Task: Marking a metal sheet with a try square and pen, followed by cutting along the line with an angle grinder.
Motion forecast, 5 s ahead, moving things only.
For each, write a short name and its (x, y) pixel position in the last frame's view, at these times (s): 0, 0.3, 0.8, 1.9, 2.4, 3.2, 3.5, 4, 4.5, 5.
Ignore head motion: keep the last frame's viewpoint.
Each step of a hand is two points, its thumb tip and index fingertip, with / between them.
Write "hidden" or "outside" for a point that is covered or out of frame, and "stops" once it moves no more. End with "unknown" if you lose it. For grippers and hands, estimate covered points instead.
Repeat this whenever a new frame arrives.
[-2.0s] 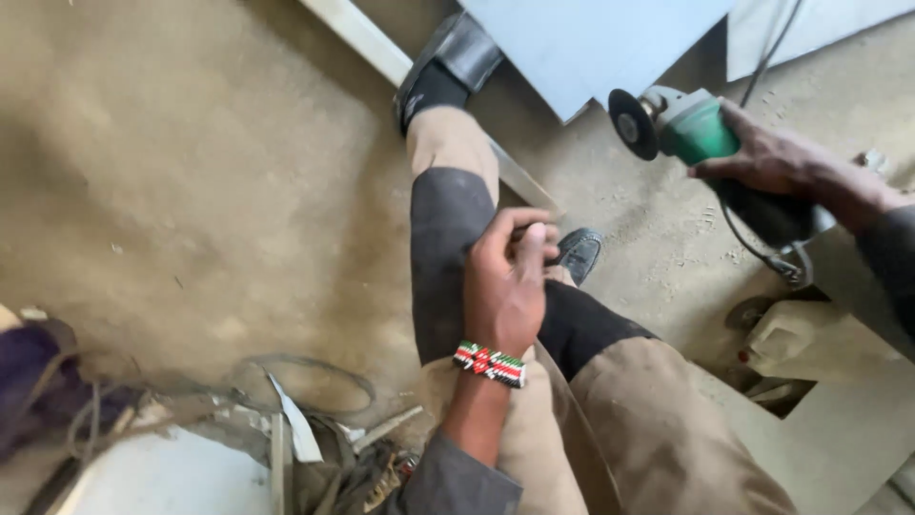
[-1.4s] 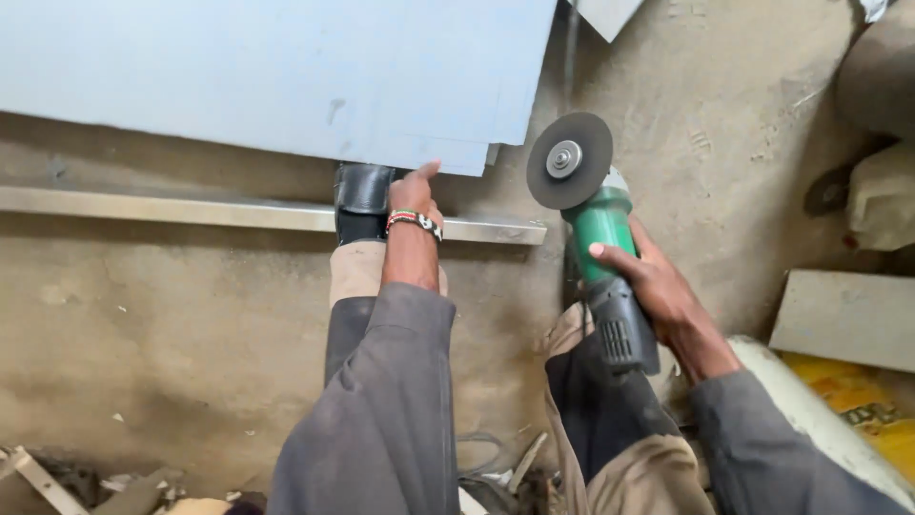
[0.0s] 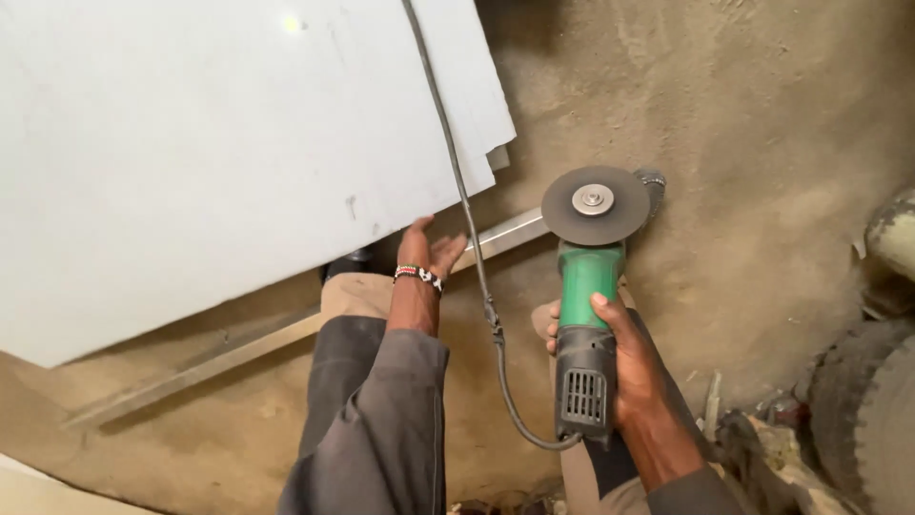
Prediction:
green angle grinder: (589, 293) (537, 306) (539, 286) (528, 267) (527, 269) (527, 263) (531, 285) (530, 271) (530, 261) (531, 249)
black grinder power cord: (466, 207) (454, 230) (370, 237) (391, 228) (392, 231) (396, 225) stops
left hand: (432, 215)/(425, 229) (472, 246)/(441, 235) (412, 319)/(403, 308) (417, 311)/(412, 301) (419, 312)/(413, 301) (423, 309)/(420, 300) stops
right hand: (588, 304)/(566, 311) (529, 308)/(534, 297) (513, 291)/(564, 260) (504, 271)/(556, 248) (501, 270)/(553, 249) (501, 266)/(547, 242) (505, 287)/(555, 268) (510, 270)/(560, 253) (509, 265)/(558, 243) (504, 254)/(555, 232)

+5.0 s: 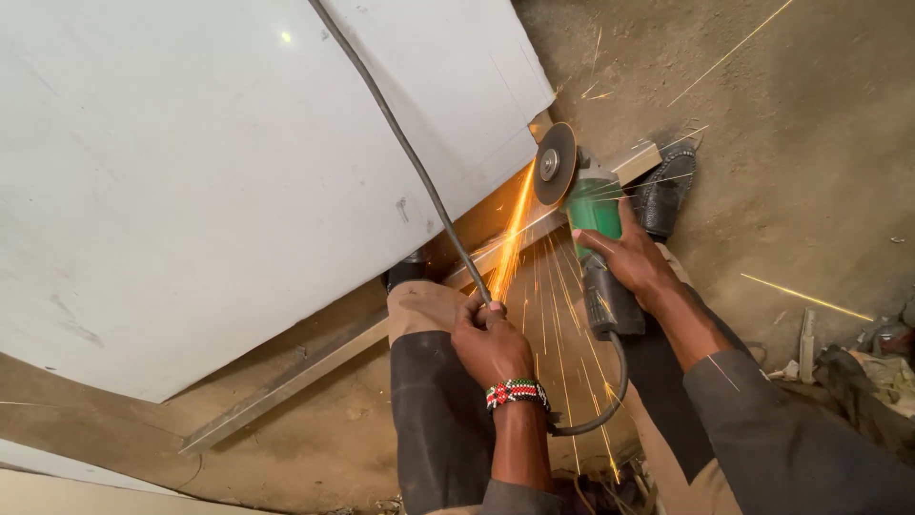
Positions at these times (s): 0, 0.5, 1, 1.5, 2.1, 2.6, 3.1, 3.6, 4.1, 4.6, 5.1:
green angle grinder: (596, 222) (588, 234) (587, 227) (604, 201) (599, 204) (596, 207) (596, 209) (598, 205) (602, 194) (600, 190) (603, 177)
black grinder power cord: (445, 219) (444, 213) (445, 211) (445, 205) (446, 206) (448, 206) (451, 203) (450, 204) (449, 203) (446, 203) (443, 198)
right hand: (569, 234)/(618, 196) (562, 244)/(609, 208) (567, 235)/(609, 201) (564, 210)/(619, 171) (566, 209)/(620, 172) (572, 211)/(623, 176) (571, 214)/(624, 180) (570, 210)/(623, 170) (576, 204)/(626, 165) (570, 199)/(622, 163) (584, 187)/(612, 153)

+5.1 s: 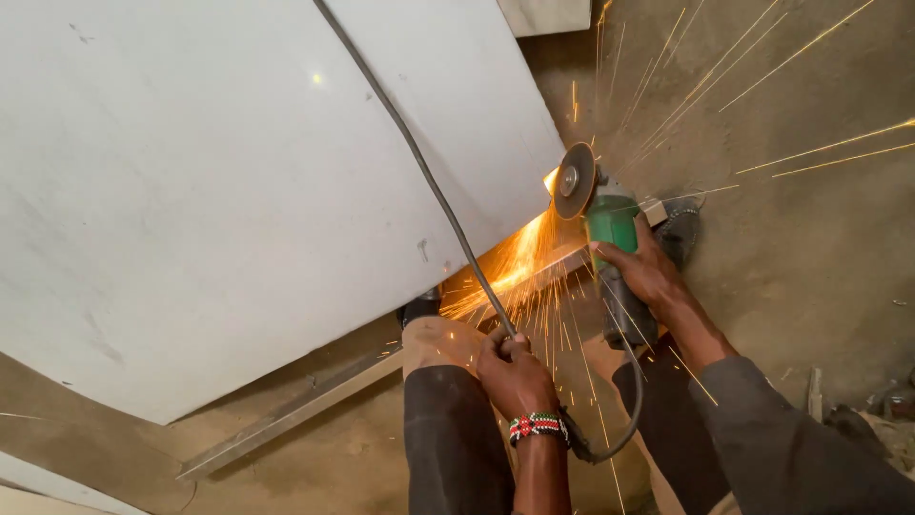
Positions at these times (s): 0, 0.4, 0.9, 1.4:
left hand: (514, 344)/(518, 337) (514, 343)/(518, 346) (519, 344)/(514, 336) (508, 333)/(496, 328)
right hand: (597, 246)/(622, 216) (591, 249)/(626, 216) (602, 254)/(646, 219) (608, 239)/(649, 205)

